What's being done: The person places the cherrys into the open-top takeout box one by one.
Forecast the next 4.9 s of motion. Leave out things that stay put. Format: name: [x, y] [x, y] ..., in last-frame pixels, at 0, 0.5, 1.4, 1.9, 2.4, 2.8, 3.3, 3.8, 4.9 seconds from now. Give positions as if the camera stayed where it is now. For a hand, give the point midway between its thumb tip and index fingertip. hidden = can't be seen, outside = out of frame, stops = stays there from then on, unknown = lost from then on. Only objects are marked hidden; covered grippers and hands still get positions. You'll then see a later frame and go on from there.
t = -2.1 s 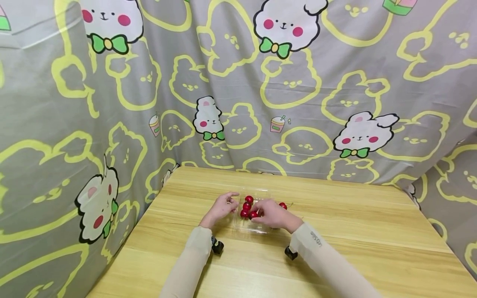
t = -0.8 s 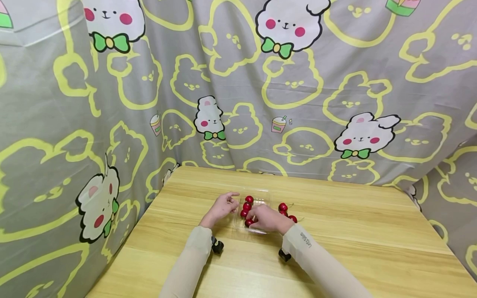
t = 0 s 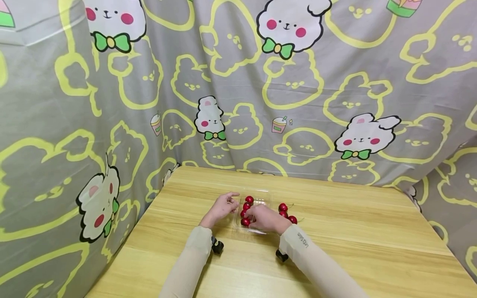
right hand: [247, 225] [246, 224] [247, 224] [253, 217] [273, 206] [291, 205] [292, 218] [293, 223] [295, 222]

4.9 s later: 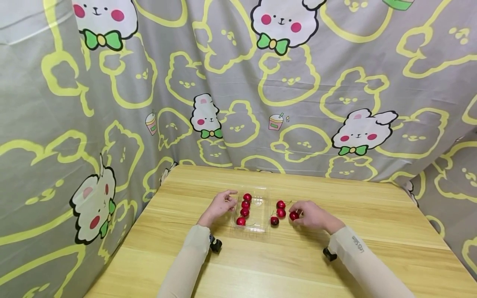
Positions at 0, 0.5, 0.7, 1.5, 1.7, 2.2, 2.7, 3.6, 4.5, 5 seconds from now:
red cherry: [294, 215] [290, 207] [286, 204] [264, 198] [260, 197] [256, 198] stops
right hand: [293, 219] [288, 211] [285, 208] [262, 201] [259, 200] [254, 202] stops

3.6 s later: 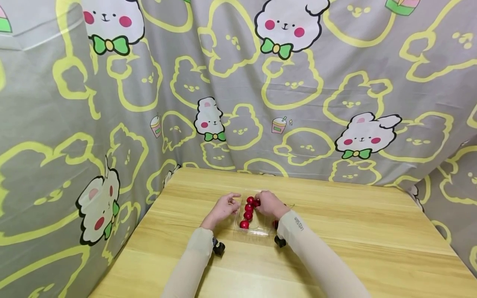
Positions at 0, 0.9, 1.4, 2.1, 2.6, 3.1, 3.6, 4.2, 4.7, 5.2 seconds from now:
right hand: [256, 207] [256, 207] [257, 206] [258, 203] [258, 203] [259, 203] [262, 198] [283, 198] [285, 208] [285, 210]

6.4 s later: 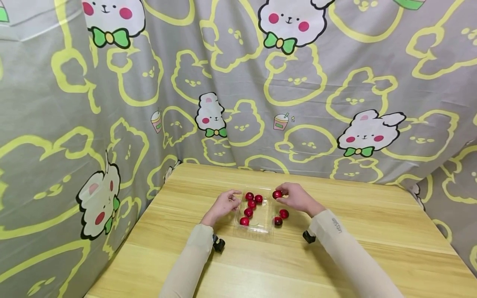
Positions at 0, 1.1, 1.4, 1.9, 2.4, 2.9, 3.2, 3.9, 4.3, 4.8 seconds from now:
red cherry: [277, 195] [259, 199] [258, 203] stops
right hand: [277, 197] [258, 203] [257, 206] [256, 208] [256, 209] [258, 210] [257, 210] [257, 209] [257, 206] [270, 200]

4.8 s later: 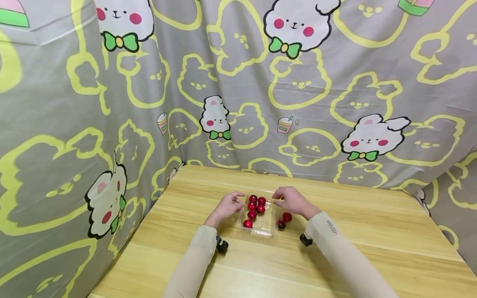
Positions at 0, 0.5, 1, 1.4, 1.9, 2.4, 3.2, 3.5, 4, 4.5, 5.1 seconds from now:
red cherry: [287, 217] [287, 217] [288, 216] [291, 216] [296, 209] [292, 203] [274, 202] [269, 205] [264, 213] [262, 215] [262, 218]
right hand: [273, 202] [289, 212] [286, 220] [288, 222] [293, 212] [290, 206] [272, 205] [268, 208] [261, 216] [260, 220] [261, 222]

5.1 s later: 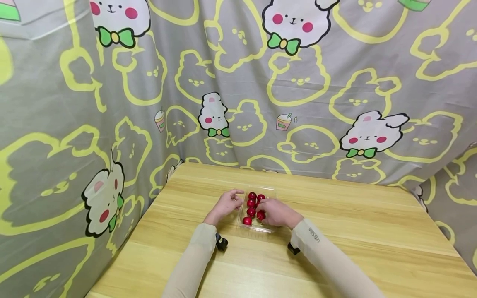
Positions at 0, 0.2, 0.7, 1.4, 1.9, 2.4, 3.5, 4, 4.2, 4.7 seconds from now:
dark red cherry: [280, 222] [280, 222] [280, 222] [280, 222] [280, 222] [280, 222] [280, 222] [281, 221] [283, 220] [287, 214]
right hand: [260, 219] [259, 220] [258, 218] [258, 218] [258, 218] [265, 210] [280, 225] [280, 225] [281, 225] [285, 218]

